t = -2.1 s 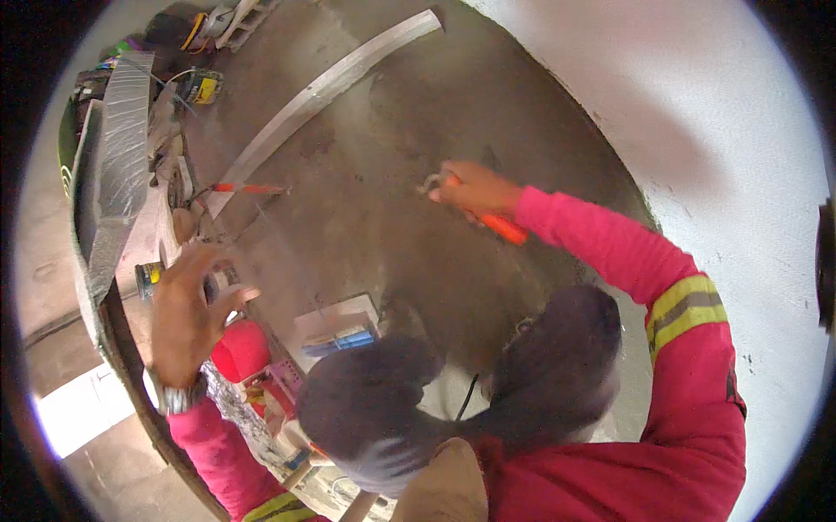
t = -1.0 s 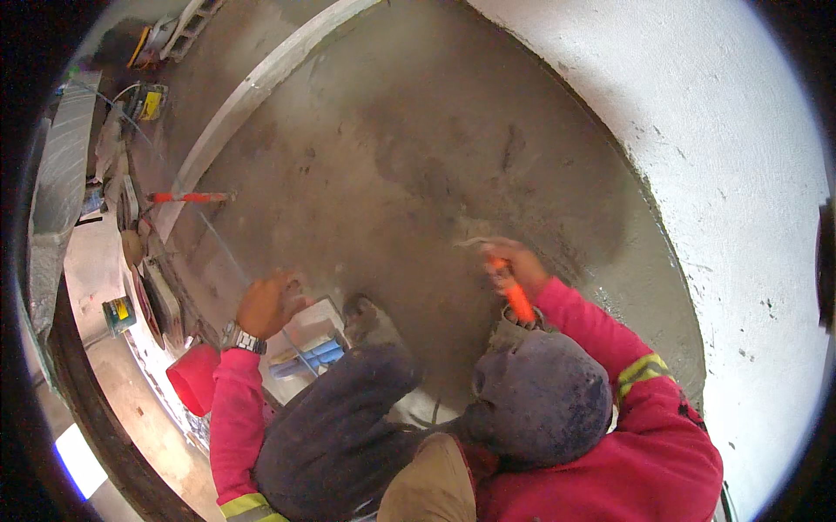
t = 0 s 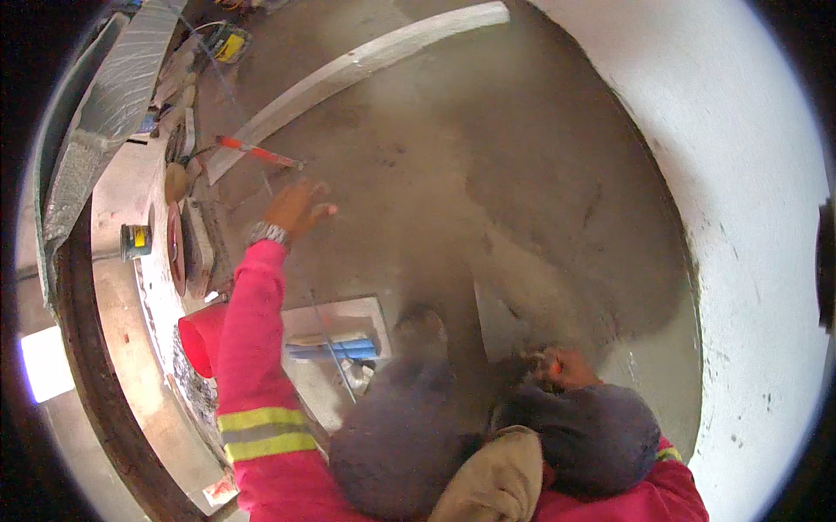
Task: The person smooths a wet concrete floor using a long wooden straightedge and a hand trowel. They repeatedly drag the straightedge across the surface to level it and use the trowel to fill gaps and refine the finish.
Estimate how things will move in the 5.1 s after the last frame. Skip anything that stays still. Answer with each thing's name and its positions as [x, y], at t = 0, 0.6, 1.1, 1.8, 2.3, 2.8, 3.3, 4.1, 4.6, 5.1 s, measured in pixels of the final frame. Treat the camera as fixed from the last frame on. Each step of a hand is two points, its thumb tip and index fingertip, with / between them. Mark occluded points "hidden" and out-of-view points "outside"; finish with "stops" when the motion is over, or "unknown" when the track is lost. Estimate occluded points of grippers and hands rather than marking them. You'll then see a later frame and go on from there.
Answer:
long straightedge: [333, 78] [333, 78] [336, 75] [346, 67] [355, 61] [364, 70] [362, 83] [366, 89] [375, 108] [367, 88]
orange-handled trowel: [520, 342] [524, 367] [512, 381] [504, 374] [499, 369] [497, 361] [492, 360] [484, 356] [481, 358] [546, 322]
left hand: [334, 211]/[320, 189] [329, 91]/[305, 74] [325, 87]/[306, 75] [342, 78]/[322, 64] [348, 75]/[330, 62] [358, 84]/[340, 69] [356, 97]/[339, 79] [354, 103]/[335, 84] [360, 122]/[344, 98] [353, 108]/[336, 75]
right hand: [540, 377]/[544, 363] [538, 386]/[544, 375] [536, 408]/[541, 395] [528, 402]/[534, 392] [523, 397]/[528, 383] [521, 393]/[526, 375] [515, 391]/[522, 373] [511, 389]/[518, 375] [512, 393]/[518, 374] [550, 332]/[555, 316]

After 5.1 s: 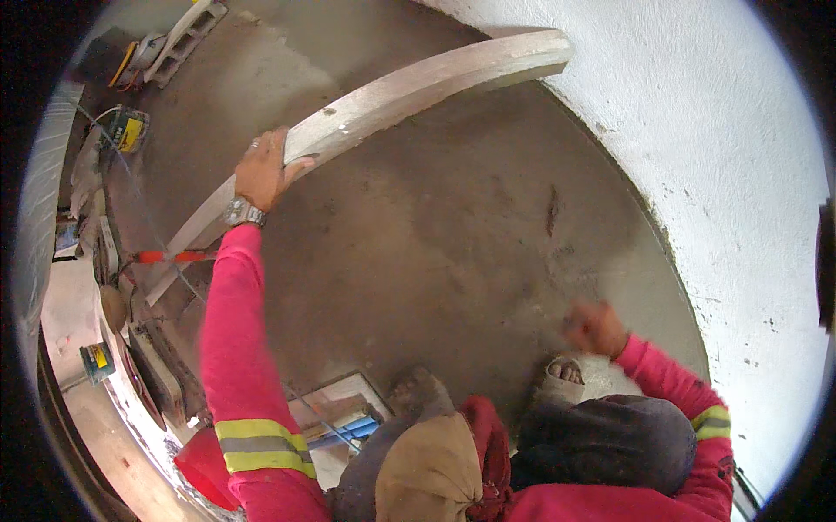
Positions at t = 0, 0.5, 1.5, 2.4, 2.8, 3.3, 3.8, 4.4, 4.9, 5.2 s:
long straightedge: [320, 137] [278, 169] [392, 250] [448, 258] [448, 331] [469, 348] [444, 352] [435, 359] [427, 373] [418, 383]
orange-handled trowel: [562, 326] [477, 40] [724, 345] [714, 372] [709, 402] [704, 413] [700, 421] [696, 416] [696, 420] [681, 414]
thin blue cord: [170, 261] [170, 261] [170, 261] [170, 261] [170, 261] [170, 261] [170, 261] [214, 326] [268, 313] [238, 314]
left hand: [309, 163]/[282, 129] [316, 166]/[290, 130] [395, 294]/[402, 242] [454, 307]/[482, 270] [494, 379]/[513, 362] [489, 356]/[492, 346] [286, 316]/[287, 285] [233, 327]/[212, 314] [303, 327]/[290, 294] [255, 327]/[247, 296]
right hand: [568, 333]/[569, 318] [515, 79]/[503, 42] [714, 384]/[724, 368] [691, 411]/[713, 387] [673, 406]/[693, 379] [662, 410]/[680, 383] [655, 414]/[672, 387] [650, 417]/[666, 390] [647, 420]/[662, 394] [647, 426]/[662, 400]

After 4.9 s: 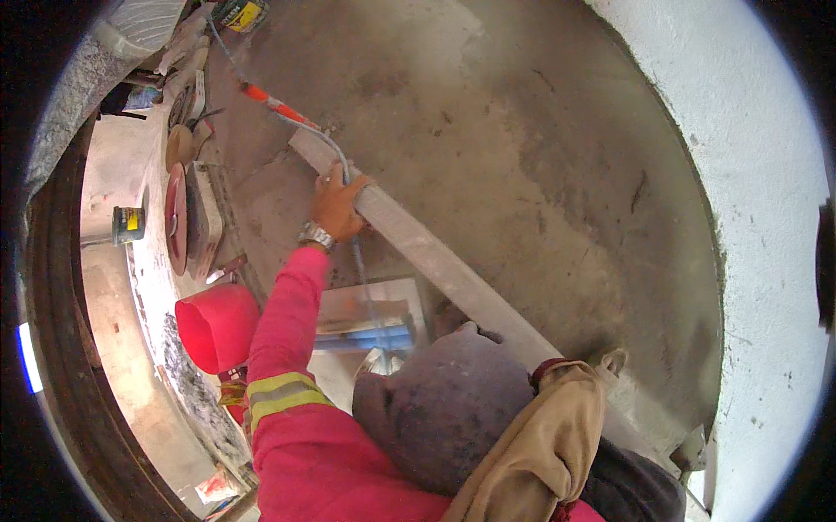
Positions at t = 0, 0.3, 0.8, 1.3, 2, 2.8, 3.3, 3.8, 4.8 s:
long straightedge: [477, 298] [465, 303] [449, 256] [445, 224] [442, 144] [399, 79] [414, 64] [416, 70] [433, 59]
orange-handled trowel: [691, 453] [680, 441] [652, 338] [657, 262] [654, 221] [626, 225] [582, 251] [582, 264] [583, 289]
thin blue cord: [346, 176] [306, 176] [283, 118] stops
left hand: [364, 215]/[365, 177] [310, 204]/[315, 171] [458, 294]/[499, 243] [380, 222]/[401, 190] [300, 206]/[296, 176] [290, 176]/[276, 153] [369, 108]/[370, 64] [363, 111]/[373, 67] [414, 82]/[398, 53]
right hand: [648, 437]/[670, 414] [645, 443]/[668, 420] [637, 394]/[656, 368] [658, 322]/[668, 282] [665, 295]/[679, 251] [660, 285]/[665, 246] [618, 295]/[618, 269] [621, 311]/[625, 286] [610, 338]/[621, 320]

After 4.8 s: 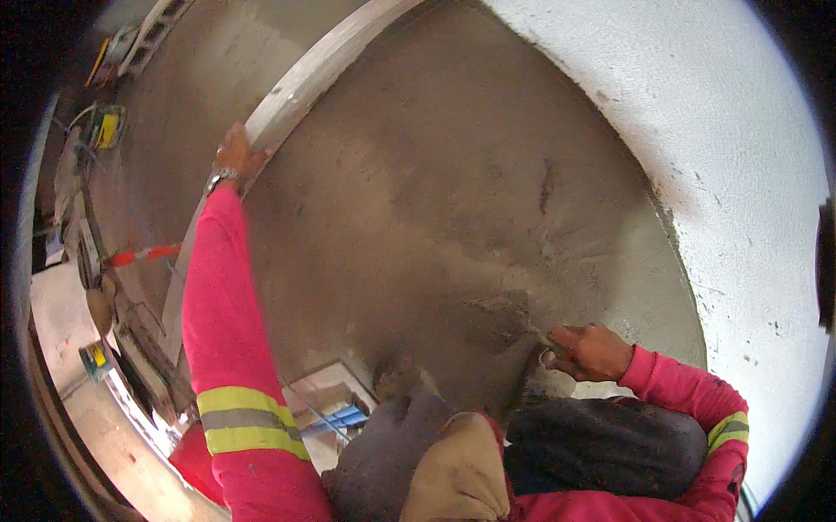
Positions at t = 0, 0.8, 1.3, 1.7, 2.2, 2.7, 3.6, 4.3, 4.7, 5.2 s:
long straightedge: [277, 115] [281, 107] [245, 168] [254, 148] [274, 129] [284, 133] [295, 144] [313, 159] [320, 169] [332, 177]
orange-handled trowel: [509, 324] [506, 329] [455, 76] [235, 95] [240, 103] [248, 109] [258, 121] [273, 132] [276, 140] [286, 151]
left hand: [266, 151]/[240, 126] [281, 144]/[251, 113] [222, 246]/[184, 222] [223, 241]/[188, 221] [224, 240]/[186, 222] [230, 247]/[192, 229] [241, 263]/[200, 246] [255, 272]/[213, 257] [261, 280]/[218, 264] [268, 289]/[226, 273]
right hand: [553, 366]/[560, 343] [550, 370]/[549, 345] [528, 150]/[506, 104] [294, 108]/[274, 90] [297, 111]/[286, 94] [303, 118]/[291, 101] [309, 135]/[302, 120] [331, 152]/[320, 131] [341, 160]/[327, 135] [352, 170]/[341, 145]

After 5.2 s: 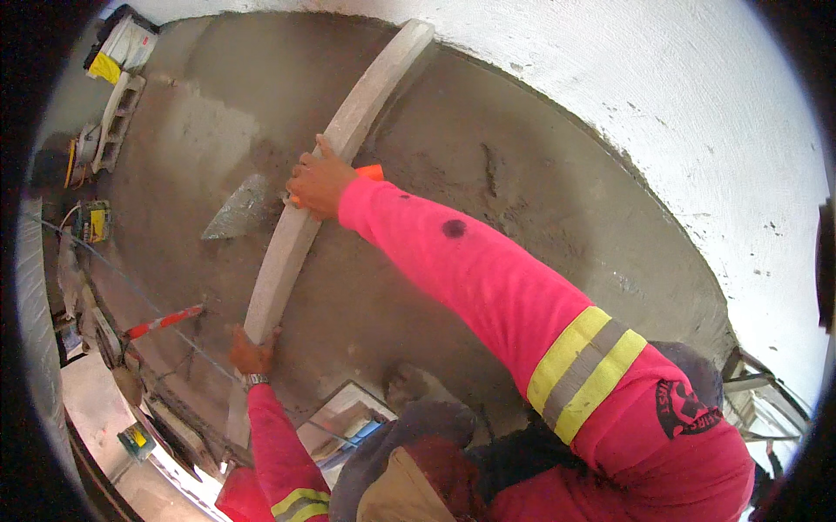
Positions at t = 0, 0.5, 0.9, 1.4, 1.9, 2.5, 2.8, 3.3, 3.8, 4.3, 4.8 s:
long straightedge: [303, 219] [321, 229] [339, 240] [356, 252] [380, 261] [364, 257] [340, 243] [326, 234] [324, 244] [304, 269] [311, 248]
orange-handled trowel: [255, 207] [275, 217] [289, 226] [310, 236] [342, 246] [321, 246] [296, 229] [280, 228] [285, 219] [282, 214] [307, 181]
left hand: [275, 332]/[235, 327] [284, 342]/[244, 332] [297, 347]/[257, 337] [312, 356]/[274, 351] [332, 367]/[295, 360] [321, 370]/[280, 363] [303, 358]/[266, 351] [292, 351]/[256, 345] [300, 349]/[262, 343] [259, 384]/[218, 359] [296, 345]/[262, 322]
right hand: [315, 209]/[299, 190] [329, 219]/[321, 202] [356, 232]/[340, 211] [377, 242]/[360, 221] [405, 257]/[391, 237] [384, 250]/[364, 230] [351, 230]/[336, 215] [341, 225]/[323, 209] [349, 216]/[328, 203] [343, 204]/[319, 186] [357, 161]/[355, 150]

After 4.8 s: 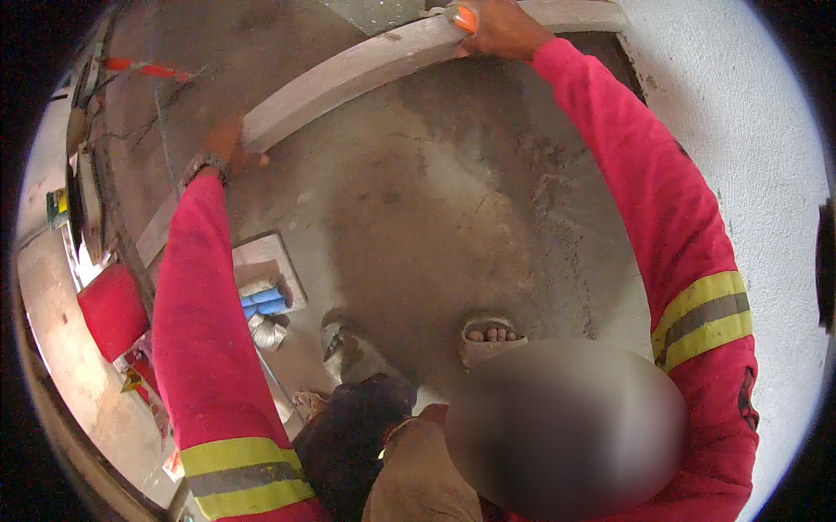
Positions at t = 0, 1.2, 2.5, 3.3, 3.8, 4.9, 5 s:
long straightedge: [346, 74] [390, 88] [400, 126] [403, 140] [415, 158] [387, 119] [377, 100]
orange-handled trowel: [398, 13] [413, 25] [420, 66] [419, 77] [431, 96] [410, 45] [397, 27]
left hand: [255, 162]/[240, 119] [272, 183]/[254, 143] [278, 210]/[258, 171] [281, 226]/[262, 189] [291, 238]/[273, 199] [266, 210]/[245, 178] [263, 197]/[241, 164]
right hand: [460, 31]/[465, 24] [482, 56]/[470, 35] [491, 109]/[486, 87] [494, 121]/[485, 97] [504, 146]/[500, 123] [491, 97]/[477, 66] [476, 76]/[461, 45]

